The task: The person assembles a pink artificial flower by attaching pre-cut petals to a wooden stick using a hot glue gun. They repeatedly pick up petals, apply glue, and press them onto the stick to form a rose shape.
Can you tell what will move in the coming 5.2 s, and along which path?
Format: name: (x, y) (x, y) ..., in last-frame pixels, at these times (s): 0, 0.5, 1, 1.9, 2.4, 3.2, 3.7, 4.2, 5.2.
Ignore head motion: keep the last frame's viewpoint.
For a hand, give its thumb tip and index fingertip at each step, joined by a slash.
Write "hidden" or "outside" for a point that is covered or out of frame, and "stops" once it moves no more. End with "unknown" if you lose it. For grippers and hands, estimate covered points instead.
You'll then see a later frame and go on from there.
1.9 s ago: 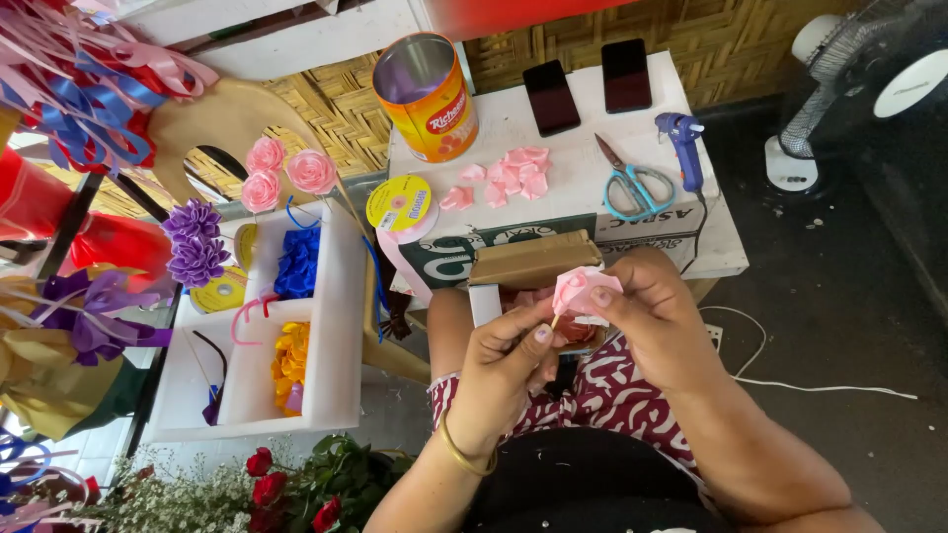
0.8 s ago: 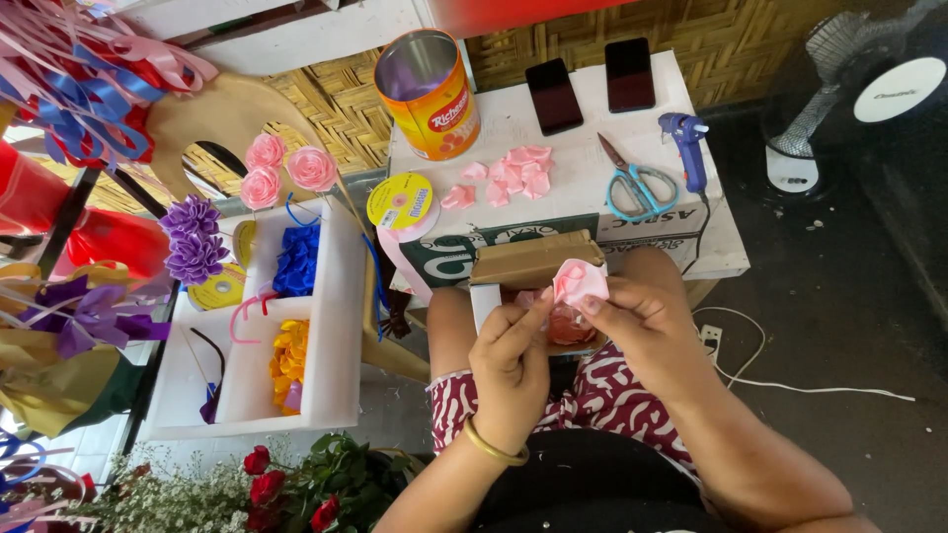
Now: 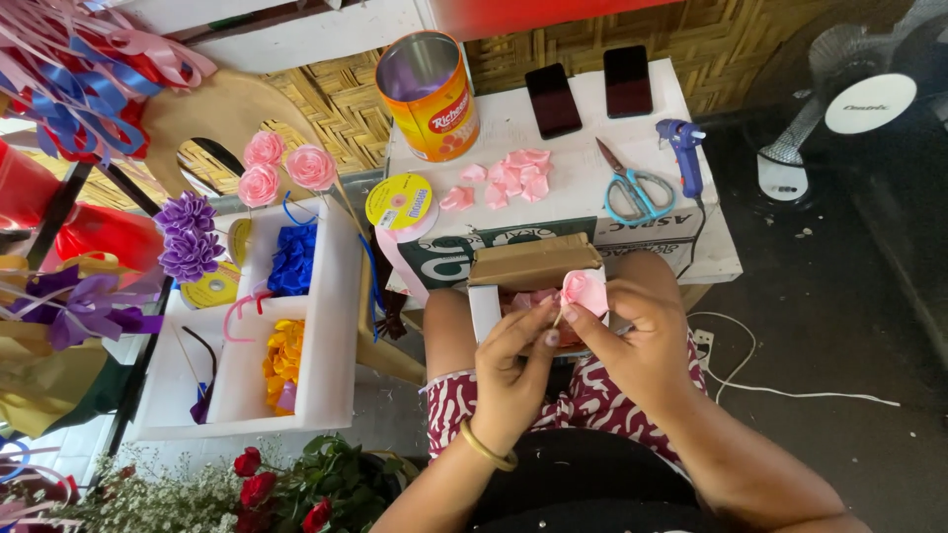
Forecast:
pink ribbon rose on a wooden stick: (582, 293) (608, 312) (605, 326) (610, 328) (608, 330) (607, 332) (613, 332) (610, 336) (607, 339)
left hand: (554, 334)/(553, 307) (338, 420)/(358, 401) (433, 446)/(471, 454) (451, 437)/(477, 451) stops
right hand: (567, 307)/(569, 306) (592, 326)/(598, 321) (592, 339)/(601, 331) (594, 342)/(605, 335) (594, 344)/(604, 340) (594, 349)/(601, 339) (597, 347)/(603, 338) (595, 352)/(600, 346) (592, 355)/(598, 343)

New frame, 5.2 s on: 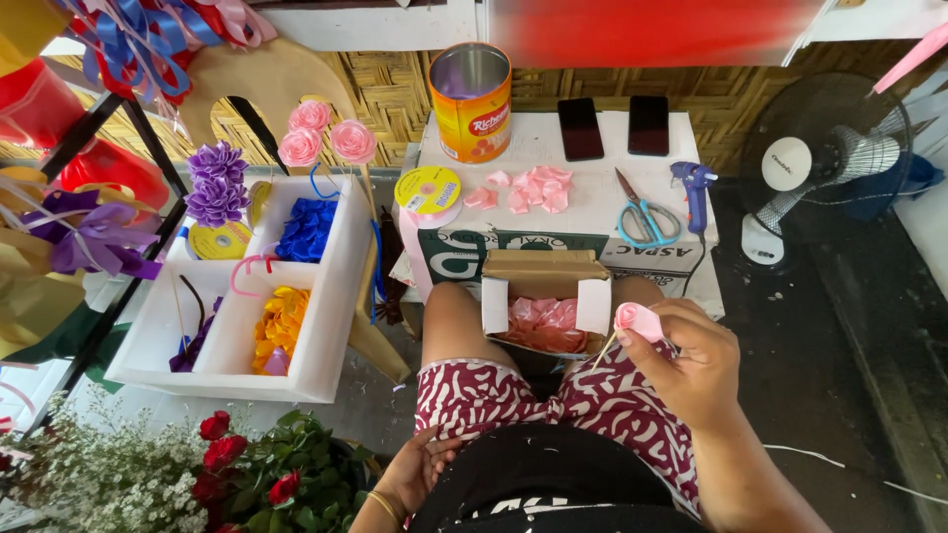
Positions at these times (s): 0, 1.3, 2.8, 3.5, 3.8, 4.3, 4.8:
left hand: (436, 425)/(460, 444) (430, 422)/(460, 443) (446, 434)/(446, 445) (417, 414)/(436, 449) stops

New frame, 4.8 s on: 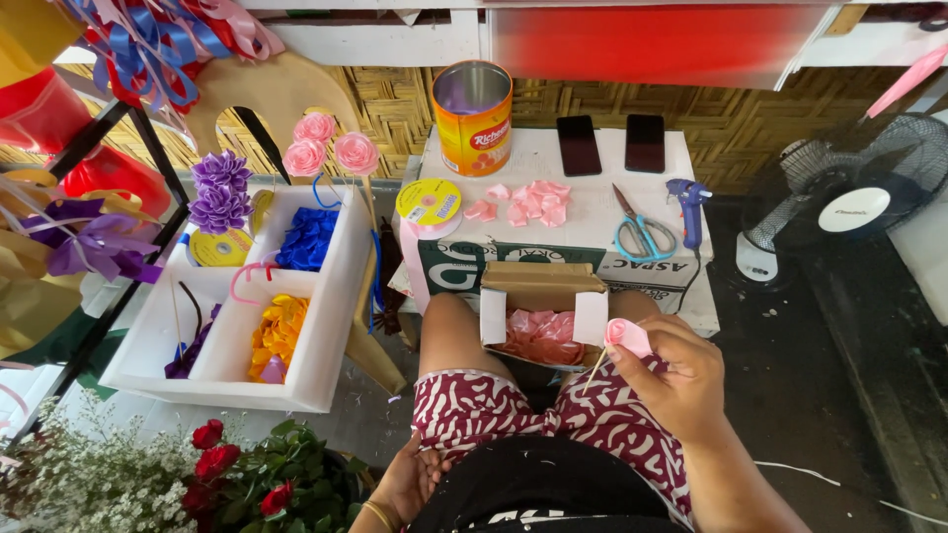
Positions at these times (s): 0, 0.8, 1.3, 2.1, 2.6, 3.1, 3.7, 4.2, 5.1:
pink ribbon rose on a wooden stick: (625, 338) (623, 338) (623, 338) (624, 338) (626, 338) (607, 365) (587, 258) (529, 230) (557, 249)
blue hot glue gun: (690, 204) (690, 204) (690, 204) (690, 204) (690, 204) (690, 204) (690, 204) (690, 204) (727, 262)
left hand: (417, 426)/(433, 461) (423, 427)/(435, 460) (422, 427)/(435, 458) (424, 429)/(436, 459) (425, 427)/(436, 457) (579, 380)/(589, 359) (568, 277)/(570, 272) (516, 257)/(523, 242) (543, 269)/(552, 257)
right hand: (611, 350)/(613, 340) (610, 351)/(613, 342) (609, 350)/(614, 342) (609, 351)/(613, 343) (610, 350)/(614, 343) (590, 372)/(605, 387) (636, 330)/(629, 309) (698, 230)/(733, 229) (707, 281)/(691, 269)

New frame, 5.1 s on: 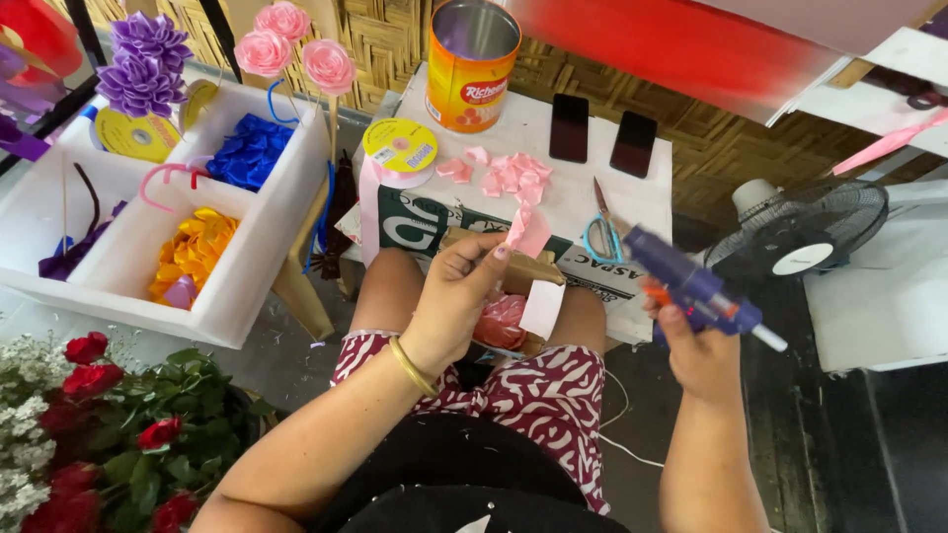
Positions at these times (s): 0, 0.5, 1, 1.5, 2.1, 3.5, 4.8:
pink ribbon rose on a wooden stick: (526, 232) (523, 237) (521, 238) (516, 236) (513, 238) (546, 284) (546, 290)
blue hot glue gun: (692, 287) (617, 316) (611, 316) (618, 315) (687, 223) (612, 222) (612, 222)
left hand: (506, 250)/(518, 239) (504, 259)/(517, 249) (502, 259)/(515, 250) (498, 254)/(513, 245) (490, 254)/(503, 244) (520, 287)/(534, 277) (518, 299)/(527, 284)
right hand: (663, 300)/(651, 284) (597, 322)/(599, 322) (587, 318)/(599, 332) (594, 319)/(608, 330) (677, 231)/(676, 242) (556, 299)/(553, 318) (530, 296)/(537, 300)

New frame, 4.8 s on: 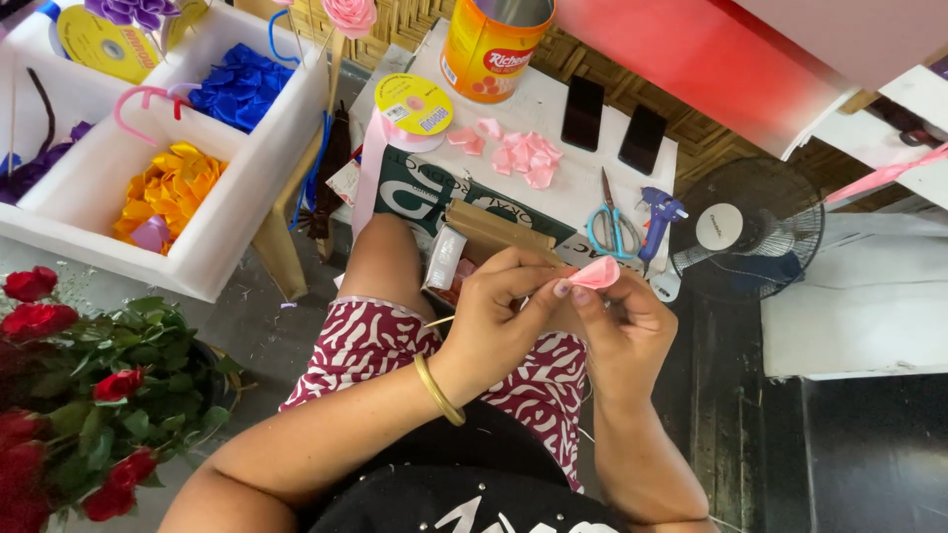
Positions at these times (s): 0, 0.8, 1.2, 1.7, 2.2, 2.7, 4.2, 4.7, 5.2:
pink ribbon rose on a wooden stick: (594, 275) (595, 307) (595, 319) (571, 311) (574, 304) (565, 301) (571, 308) stops
left hand: (567, 281)/(575, 266) (561, 309)/(567, 300) (564, 324)/(572, 315) (539, 315)/(546, 309) (547, 304)/(551, 296) (539, 299)/(545, 294) (544, 307)/(551, 300) stops
right hand: (574, 280)/(578, 284) (570, 314)/(578, 313) (574, 326)/(579, 322) (605, 345)/(582, 367) (557, 326)/(594, 322) stops

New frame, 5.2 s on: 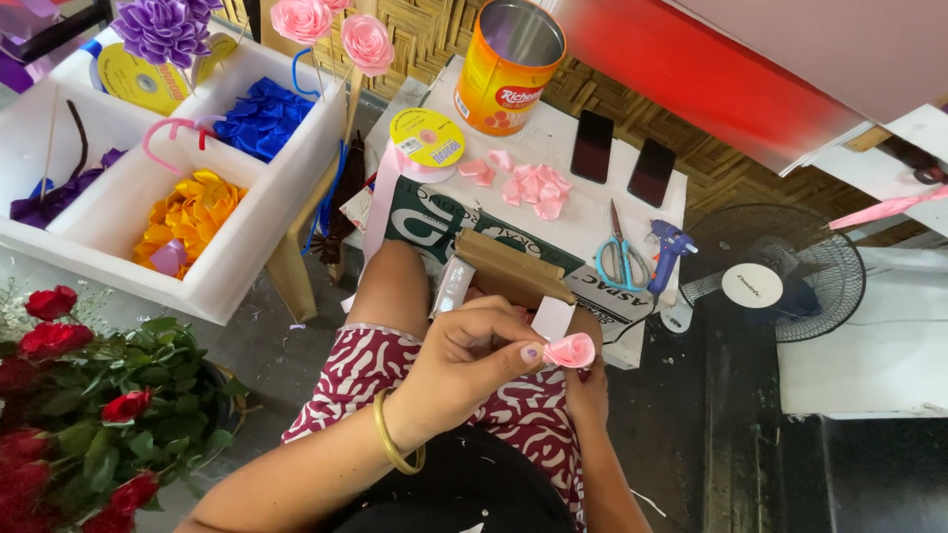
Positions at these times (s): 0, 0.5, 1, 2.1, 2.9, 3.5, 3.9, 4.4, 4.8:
pink ribbon rose on a wooden stick: (569, 352) (566, 351) (541, 346) (564, 362) (561, 372) (518, 296) (533, 284) (534, 228) (513, 233)
pink ribbon petal: hidden hidden hidden (570, 201) (570, 201) (570, 201) (545, 211) (580, 265) (551, 266)
left hand: (543, 349)/(547, 345) (542, 349)/(548, 344) (519, 345)/(525, 343) (545, 362)/(546, 355) (550, 364)/(548, 365) (505, 314)/(512, 305) (521, 292)/(525, 292) (555, 273)/(547, 256) (522, 263)/(512, 275)
right hand: (563, 352)/(598, 353) (563, 355)/(599, 356) (571, 359)/(602, 357) (551, 375)/(555, 359) (544, 384)/(551, 373) (566, 252)/(566, 239) (527, 246)/(530, 225) (571, 272)/(560, 265) (669, 253)/(686, 260)

